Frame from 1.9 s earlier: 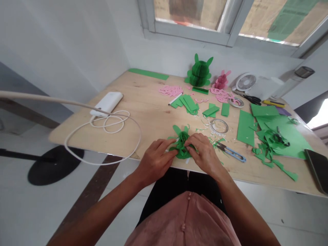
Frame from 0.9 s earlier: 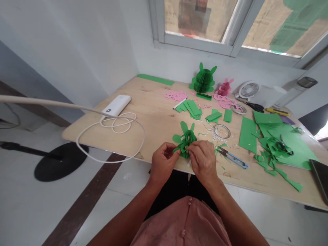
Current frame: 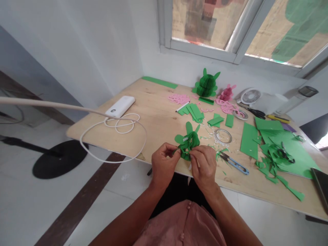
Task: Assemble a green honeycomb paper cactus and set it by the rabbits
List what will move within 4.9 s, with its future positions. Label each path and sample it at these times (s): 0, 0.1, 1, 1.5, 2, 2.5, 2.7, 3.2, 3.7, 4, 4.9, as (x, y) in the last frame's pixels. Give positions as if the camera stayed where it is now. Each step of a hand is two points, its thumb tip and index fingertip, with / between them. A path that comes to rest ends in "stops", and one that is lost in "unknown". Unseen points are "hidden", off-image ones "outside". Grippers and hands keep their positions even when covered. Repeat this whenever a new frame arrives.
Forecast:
small green honeycomb paper cactus: (189, 143) (188, 143) (190, 144) (192, 146) (189, 151) (176, 163) (178, 162) (180, 158) (185, 151) (187, 149) (191, 146)
left hand: (181, 151)/(178, 152) (180, 151)/(178, 151) (174, 147)/(172, 141) (187, 149)/(190, 144) (187, 150)/(187, 138) (175, 145)/(179, 141) (176, 146)/(180, 141) (180, 155)/(183, 140) (184, 150)/(187, 144) (184, 145)/(188, 135) (188, 146)/(182, 135)
right hand: (194, 155)/(188, 155) (194, 155)/(188, 155) (200, 149)/(198, 147) (204, 147)/(203, 146) (201, 151)/(201, 148) (193, 165)/(189, 159) (193, 163)/(190, 157) (193, 159)/(193, 154) (193, 154)/(193, 153) (198, 152)/(198, 155) (203, 154)/(199, 156)

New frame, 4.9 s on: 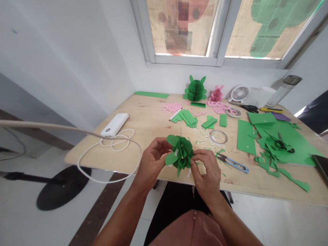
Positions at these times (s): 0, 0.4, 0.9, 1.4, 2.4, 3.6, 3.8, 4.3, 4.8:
small green honeycomb paper cactus: (181, 153) (179, 153) (178, 151) (177, 147) (178, 147) (178, 147) stops
left hand: (178, 154)/(171, 144) (177, 153)/(168, 139) (178, 154)/(167, 140) (172, 153)/(167, 141) (173, 157)/(174, 154) (173, 158)/(175, 153) (174, 160)/(175, 152) (170, 156)/(167, 151) (170, 156)/(169, 151)
right hand: (195, 160)/(191, 162) (194, 159)/(189, 161) (194, 160)/(191, 157) (185, 158)/(179, 156) (182, 154)/(179, 155) stops

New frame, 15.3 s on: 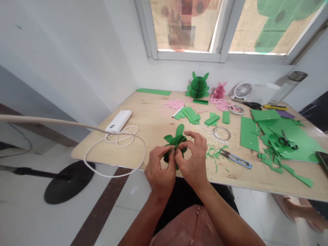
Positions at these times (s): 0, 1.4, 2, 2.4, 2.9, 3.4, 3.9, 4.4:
small green honeycomb paper cactus: (176, 143) (173, 143) (174, 143) (173, 144) (174, 145) (178, 144) (184, 145) (185, 147)
left hand: (172, 152)/(170, 148) (168, 149)/(163, 145) (171, 152)/(168, 148) (169, 149)/(163, 147) (167, 146)/(159, 143) (172, 144)/(163, 141) (178, 145)/(170, 141) (179, 147)/(171, 143)
right hand: (180, 149)/(178, 151) (179, 150)/(176, 148) (179, 147)/(177, 149) (182, 147)/(179, 149) (198, 144)/(195, 146) (206, 141)/(204, 142) (188, 147)/(199, 126) (186, 151)/(202, 129)

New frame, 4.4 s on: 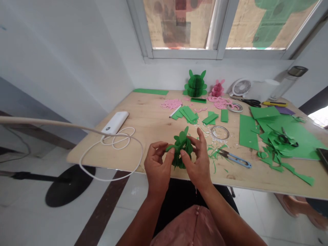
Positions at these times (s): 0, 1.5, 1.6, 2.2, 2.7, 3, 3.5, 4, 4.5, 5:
small green honeycomb paper cactus: (181, 148) (177, 156) (177, 156) (178, 154) (177, 154) (176, 154) (173, 155) (170, 155) (170, 152) (170, 150)
left hand: (174, 149)/(166, 145) (177, 153)/(167, 141) (178, 153)/(168, 140) (177, 153)/(166, 138) (174, 153)/(162, 135) (172, 154)/(160, 134) (171, 151)/(162, 132) (171, 151)/(163, 133) (173, 152)/(160, 134) (170, 152)/(156, 135)
right hand: (182, 153)/(198, 129) (182, 149)/(193, 131) (182, 149)/(193, 131) (184, 149)/(192, 132) (182, 155)/(182, 136) (182, 153)/(179, 136) (180, 148)/(170, 137) (178, 147)/(162, 137) (178, 147)/(165, 137) (180, 146)/(166, 137)

